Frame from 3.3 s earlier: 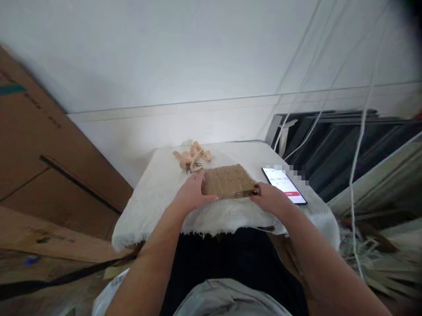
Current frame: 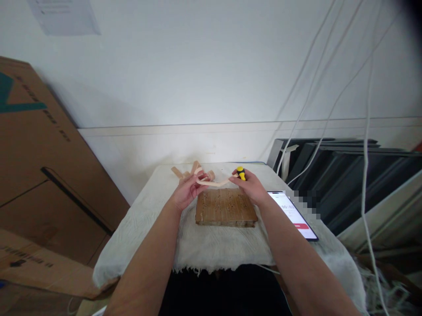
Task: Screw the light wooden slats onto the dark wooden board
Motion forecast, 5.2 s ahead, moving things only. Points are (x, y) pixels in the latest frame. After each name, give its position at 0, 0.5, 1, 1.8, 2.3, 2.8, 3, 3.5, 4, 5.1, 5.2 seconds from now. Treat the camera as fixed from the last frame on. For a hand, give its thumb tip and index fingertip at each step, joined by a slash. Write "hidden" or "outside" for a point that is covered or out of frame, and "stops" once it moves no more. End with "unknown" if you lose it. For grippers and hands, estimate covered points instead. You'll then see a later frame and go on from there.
yellow and black screwdriver: (241, 175) (223, 200) (217, 213) (259, 168) (257, 171) (255, 170) stops
light wooden slat with holes: (216, 184) (207, 193) (204, 200) (204, 204) stops
left hand: (198, 176)/(202, 173) (203, 181)/(204, 178) (205, 185)/(207, 186) (204, 187)/(204, 188) (192, 183)/(195, 177) (193, 189)/(192, 191) (194, 194)/(191, 196) (193, 191)/(195, 195) (191, 182)/(194, 182) (196, 184)/(195, 183) (197, 184)/(196, 184)
right hand: (231, 178)/(232, 175) (216, 204)/(210, 200) (212, 222)/(200, 212) (246, 168)/(249, 171) (245, 172)/(249, 175) (244, 172)/(247, 175) stops

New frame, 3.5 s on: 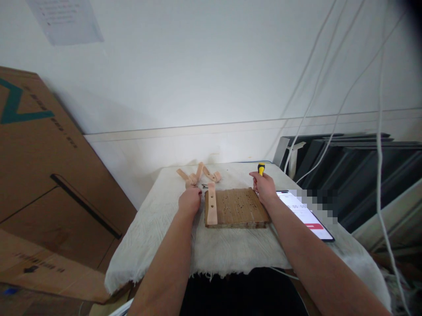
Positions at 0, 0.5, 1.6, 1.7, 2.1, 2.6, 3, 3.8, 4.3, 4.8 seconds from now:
left hand: (201, 193)/(202, 197) (198, 184)/(201, 183) (204, 185)/(203, 184) (205, 186)/(204, 186) (210, 190)/(210, 191) (211, 190)/(211, 193) (213, 192)/(210, 195) (213, 190)/(208, 196) (214, 188)/(211, 196) (216, 196)/(213, 197)

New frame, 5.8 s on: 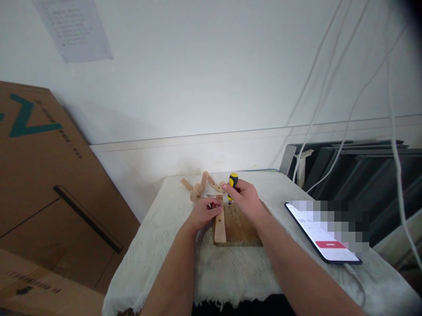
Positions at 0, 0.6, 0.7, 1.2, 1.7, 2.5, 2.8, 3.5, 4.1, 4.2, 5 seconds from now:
yellow and black screwdriver: (232, 184) (231, 184) (231, 185) (230, 184) (230, 184) (227, 183) (225, 184) stops
left hand: (222, 206)/(221, 208) (222, 207)/(219, 210) (222, 207)/(219, 210) (222, 207)/(218, 210) (222, 207)/(219, 210) (222, 208)/(219, 211) (222, 207)/(219, 211) (222, 208)/(220, 210) (221, 213)/(217, 213) stops
right hand: (222, 183)/(225, 191) (225, 181)/(224, 188) (225, 181)/(224, 187) (224, 182)/(224, 190) (224, 182)/(222, 180) (229, 180)/(227, 167) (226, 182)/(224, 170) stops

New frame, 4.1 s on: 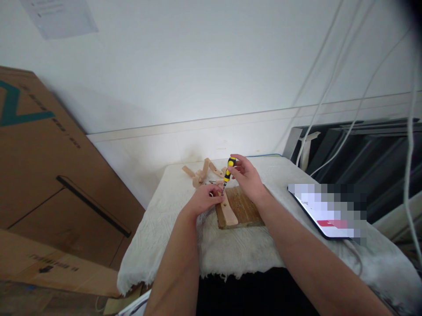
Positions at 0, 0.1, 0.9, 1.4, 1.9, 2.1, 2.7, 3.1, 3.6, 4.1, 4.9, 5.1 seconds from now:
right hand: (228, 169)/(229, 157) (228, 169)/(229, 157) (229, 172)/(228, 158) (226, 173)/(224, 157) (222, 177)/(225, 158) (222, 177)/(222, 172) (221, 177)/(225, 175) (225, 174)/(222, 174) (222, 175)/(226, 173) (225, 175)/(222, 174) (221, 176)/(223, 175) (221, 176)/(225, 172)

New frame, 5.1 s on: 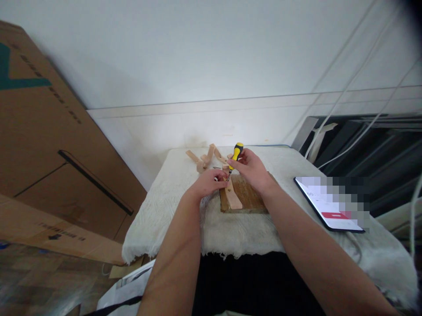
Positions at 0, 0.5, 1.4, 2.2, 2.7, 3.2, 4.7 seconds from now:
yellow and black screwdriver: (235, 156) (237, 157) (235, 156) (234, 156) (232, 155) (235, 157) (223, 157)

